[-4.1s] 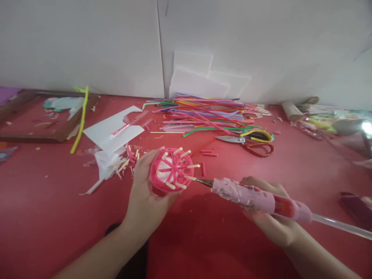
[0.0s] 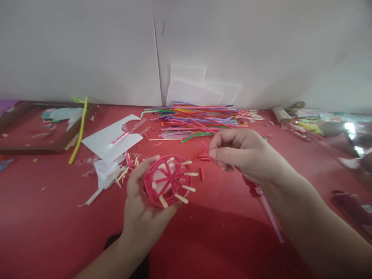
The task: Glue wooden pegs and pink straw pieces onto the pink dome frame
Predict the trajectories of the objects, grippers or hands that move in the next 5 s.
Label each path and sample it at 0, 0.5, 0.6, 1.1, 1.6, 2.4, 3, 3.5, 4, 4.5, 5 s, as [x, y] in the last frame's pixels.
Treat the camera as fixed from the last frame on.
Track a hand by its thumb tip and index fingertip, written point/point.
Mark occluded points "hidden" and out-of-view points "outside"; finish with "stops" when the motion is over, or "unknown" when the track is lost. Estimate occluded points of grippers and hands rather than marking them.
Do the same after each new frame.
short pink straw piece: [208, 151] [199, 163] [196, 165] [195, 164] [194, 165] [195, 166] [195, 167] [196, 167] [196, 167] stops
right hand: [211, 156]/[214, 157] [201, 170]/[206, 171] [200, 171]/[205, 173] [199, 170]/[203, 172] [199, 172]/[203, 173] [199, 173]/[203, 175] [197, 169]/[199, 171] [198, 170]/[200, 172] [197, 169]/[200, 172] [197, 170]/[200, 172] [191, 177]/[200, 176]

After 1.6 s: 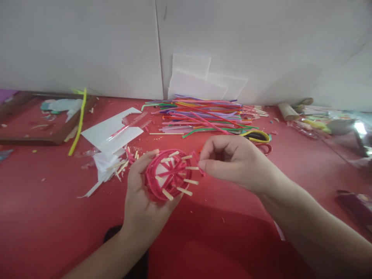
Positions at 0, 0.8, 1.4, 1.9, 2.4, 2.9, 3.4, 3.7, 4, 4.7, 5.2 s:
short pink straw piece: [195, 160] [196, 161] [197, 162] [198, 162] [197, 162] [197, 162] [196, 165] [197, 165] [197, 166] [196, 166] [186, 164]
right hand: [200, 167]/[205, 168] [200, 168]/[205, 170] [198, 164]/[201, 166] [199, 165]/[202, 167] [199, 164]/[201, 167] [199, 165]/[201, 167] [193, 172]/[201, 171] [196, 172]/[203, 173] [197, 170]/[202, 173] [196, 170]/[201, 173] [199, 148]/[207, 149]

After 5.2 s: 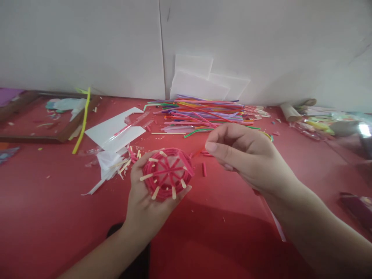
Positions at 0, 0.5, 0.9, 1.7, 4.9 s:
pink hot glue gun: hidden hidden hidden [264, 178] [258, 191]
short pink straw piece: [187, 164] [189, 166] [194, 168] [166, 147] hidden
left hand: [188, 184]/[158, 157] [186, 187]/[160, 158] [185, 189]/[161, 156] [183, 181]/[170, 161] unknown
right hand: [201, 147]/[209, 148] [199, 170]/[198, 164] [197, 187]/[186, 155] [260, 149]/[254, 132] [249, 197]/[247, 199]

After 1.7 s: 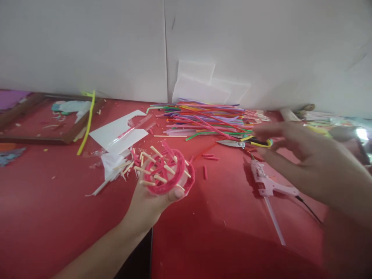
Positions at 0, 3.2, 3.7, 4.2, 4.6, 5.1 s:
pink dome frame with wooden pegs: [167, 172] hidden hidden [176, 181] stops
pink hot glue gun: [264, 182] [258, 194] [263, 197] stops
short pink straw piece: [169, 150] hidden hidden [186, 162] stops
right hand: [260, 153]/[254, 137] [249, 200]/[248, 202] [250, 201]/[246, 199] [251, 204]/[245, 202] [251, 204]/[247, 203] [252, 204]/[249, 204]

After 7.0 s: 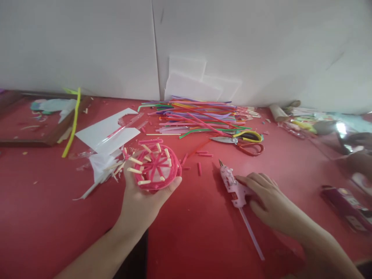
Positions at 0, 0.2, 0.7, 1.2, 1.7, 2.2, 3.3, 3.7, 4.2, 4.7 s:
pink dome frame with wooden pegs: [157, 167] [158, 168] [165, 173] [168, 176] [169, 173] [171, 175] stops
short pink straw piece: [151, 142] [156, 142] [169, 148] [164, 152] [174, 154] [178, 157] stops
short pink straw piece: [202, 152] [202, 152] [203, 152] [205, 137] [197, 158] [197, 163] [198, 165] stops
left hand: [176, 174]/[150, 157] [178, 178]/[152, 156] [181, 183]/[155, 158] [180, 188]/[159, 160] [175, 183]/[160, 160] stops
right hand: [257, 198]/[236, 180] [254, 169]/[240, 159] [210, 149]/[210, 154] [208, 143]/[209, 146] [203, 160]/[205, 164] [203, 170]/[206, 170] [204, 165]/[202, 167] stops

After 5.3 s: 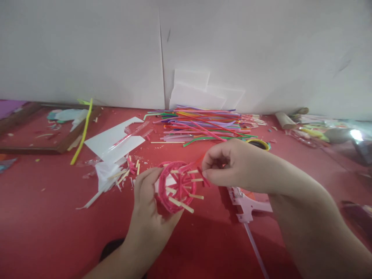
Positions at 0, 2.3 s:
pink hot glue gun: [244, 203] [271, 189]
short pink straw piece: [204, 177] [178, 160]
left hand: [180, 196]/[166, 171] [182, 196]/[158, 167]
right hand: [209, 177]/[209, 180] [245, 190]/[242, 180]

